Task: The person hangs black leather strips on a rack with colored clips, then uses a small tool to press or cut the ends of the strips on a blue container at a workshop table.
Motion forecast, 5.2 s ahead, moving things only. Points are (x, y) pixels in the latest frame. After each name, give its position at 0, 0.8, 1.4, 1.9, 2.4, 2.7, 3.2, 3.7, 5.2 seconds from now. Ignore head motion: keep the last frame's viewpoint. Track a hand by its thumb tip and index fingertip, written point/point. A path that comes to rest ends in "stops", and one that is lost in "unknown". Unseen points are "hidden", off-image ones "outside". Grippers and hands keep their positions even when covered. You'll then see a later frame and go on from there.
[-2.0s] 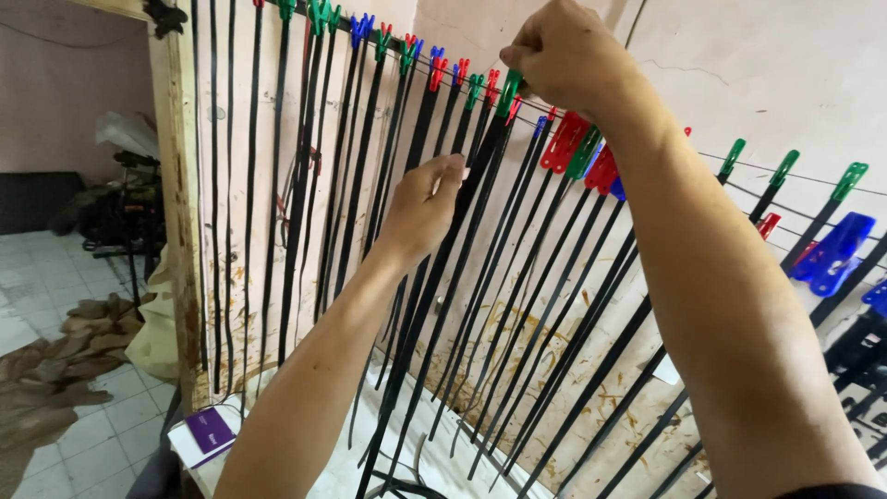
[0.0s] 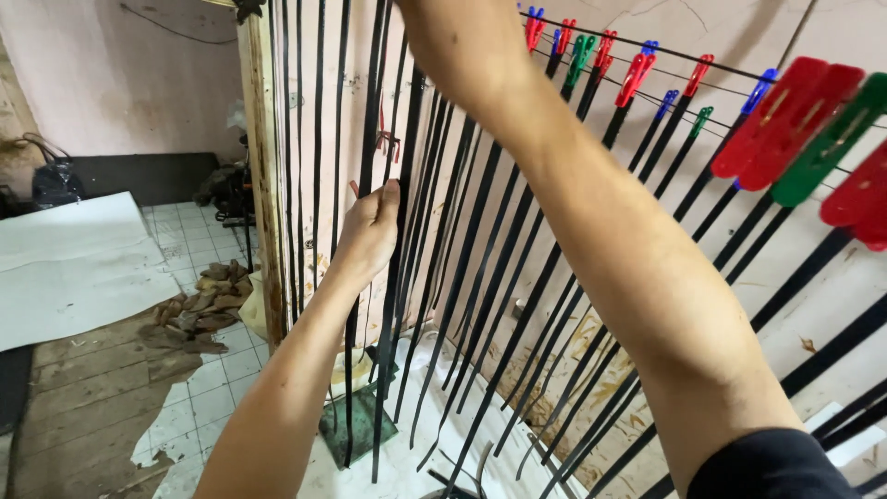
left hand: (394, 180)/(394, 224) (457, 367)/(461, 318) outside outside outside outside outside outside unknown

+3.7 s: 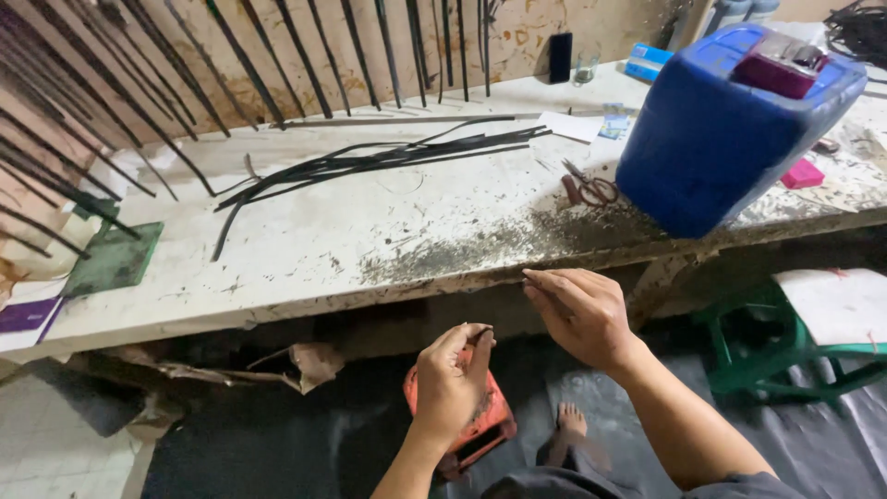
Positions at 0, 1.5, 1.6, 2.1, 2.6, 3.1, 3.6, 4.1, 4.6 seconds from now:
long black leather strip: (388, 166) (388, 166) (388, 166) (388, 166) (388, 166) (388, 166) (388, 166) (378, 202) (400, 130)
orange-red plastic stool: (468, 399) hidden hidden hidden (468, 362) (498, 247) hidden hidden hidden
right hand: (529, 288)/(527, 276) (700, 108)/(695, 103) (700, 108)/(695, 103) (688, 112)/(684, 109) (659, 126)/(661, 119) (613, 105)/(620, 111) (526, 138)/(522, 132) (505, 203)/(501, 192) (519, 128)/(520, 124)

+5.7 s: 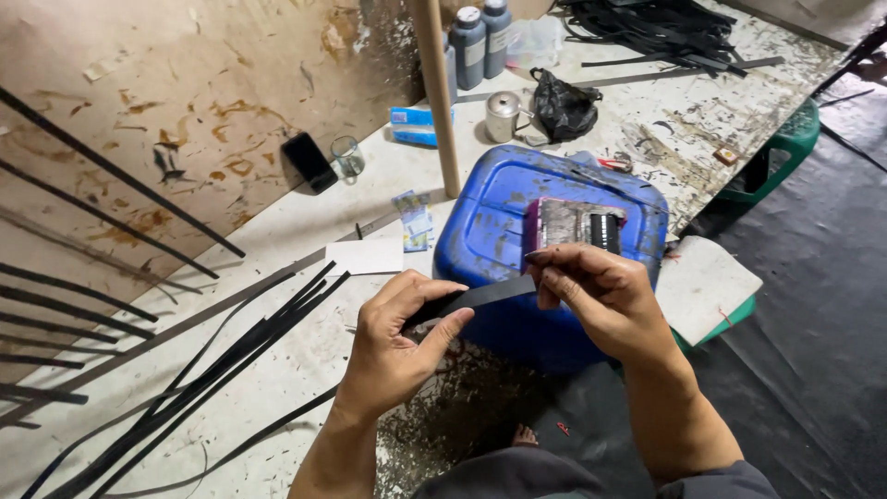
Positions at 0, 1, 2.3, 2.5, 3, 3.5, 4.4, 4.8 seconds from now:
long black leather strip: (316, 402) (425, 327) (420, 302) (419, 301) (424, 303) (426, 301) (430, 308) (431, 310)
left hand: (469, 313)/(465, 289) (544, 245)/(548, 255) (582, 186)/(589, 182) (580, 189)/(588, 186) (589, 192)/(584, 191) (600, 192)/(589, 195) (520, 224)/(518, 224) (527, 225)/(523, 224)
right hand: (547, 274)/(536, 261) (610, 240)/(615, 243) (598, 223)/(605, 219) (598, 222)/(604, 220) (599, 223)/(602, 218) (611, 223)/(607, 215) (596, 219)/(603, 222) (602, 226)/(611, 228)

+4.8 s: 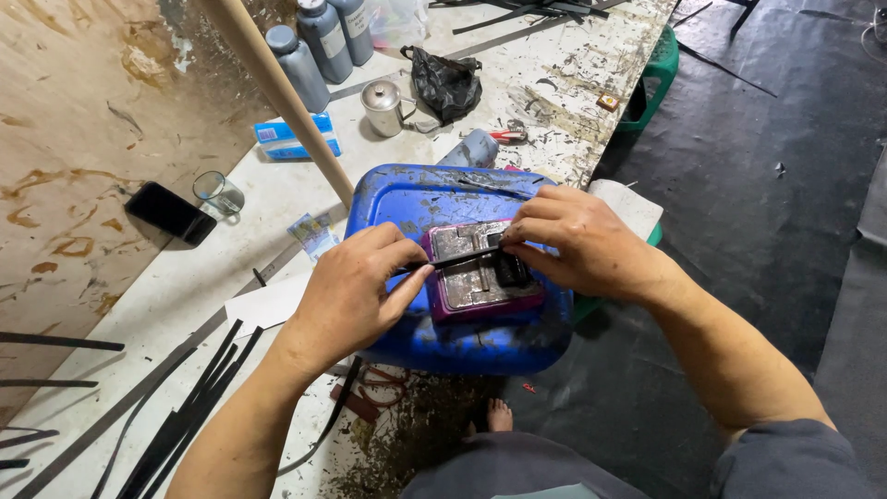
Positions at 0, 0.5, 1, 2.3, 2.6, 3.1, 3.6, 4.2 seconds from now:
long black leather strip: (348, 385) (348, 381) (350, 381) (355, 378) (362, 375) (398, 355) (397, 357) (392, 343)
left hand: (425, 267)/(422, 266) (440, 261)/(435, 263) (464, 260)/(462, 259) (488, 259)/(486, 255) stops
right hand: (505, 246)/(514, 246) (519, 245)/(525, 244) (545, 240)/(553, 239) (547, 241)/(561, 247) (518, 246)/(532, 251) (516, 246)/(527, 251) (522, 248)/(531, 251) (549, 246)/(560, 249)

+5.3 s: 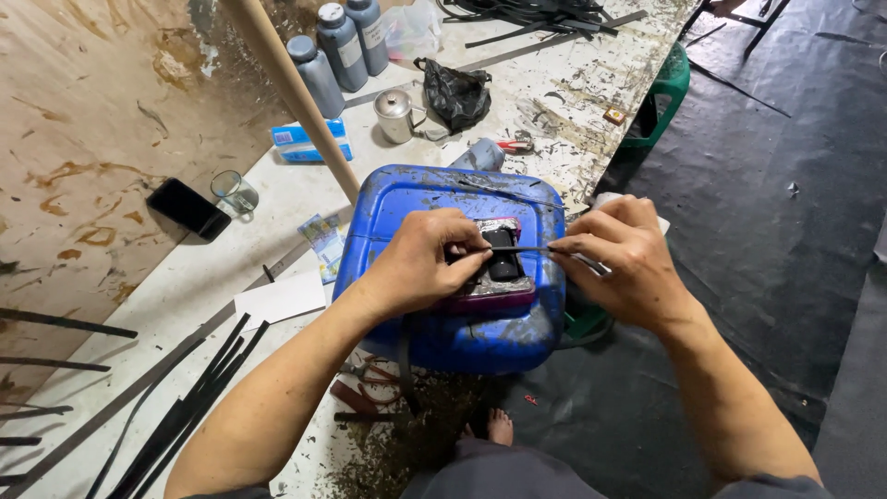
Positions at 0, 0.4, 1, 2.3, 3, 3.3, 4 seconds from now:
long black leather strip: (403, 333) (411, 319) (493, 245) (514, 243) (557, 243) (572, 248) (576, 256)
right hand: (549, 252)/(555, 254) (548, 249)/(557, 254) (547, 245)/(558, 246) (534, 235)/(542, 238) (528, 242)/(536, 238) (543, 238)/(553, 243) (518, 244)/(527, 243)

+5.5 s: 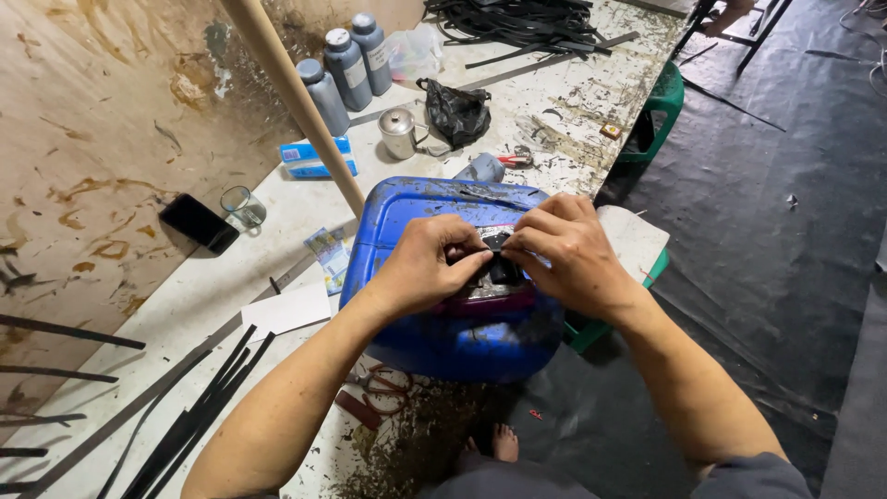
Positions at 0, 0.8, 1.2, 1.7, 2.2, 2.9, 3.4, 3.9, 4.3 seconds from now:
long black leather strip: (561, 263) (549, 252) (598, 321) (606, 327) (599, 328) (630, 366) (634, 430) (613, 474) outside
left hand: (486, 257)/(487, 252) (503, 252)/(505, 255) (524, 245)/(526, 249) (548, 246)/(544, 251) (539, 249)/(550, 249) (593, 317)/(583, 311) (616, 365)/(608, 399) (607, 487)/outside outside
right hand: (508, 249)/(518, 251) (547, 245)/(561, 254) (580, 238)/(592, 247) (595, 233)/(618, 251) (581, 240)/(607, 260) (642, 307)/(655, 318) (624, 369)/(636, 372) outside outside

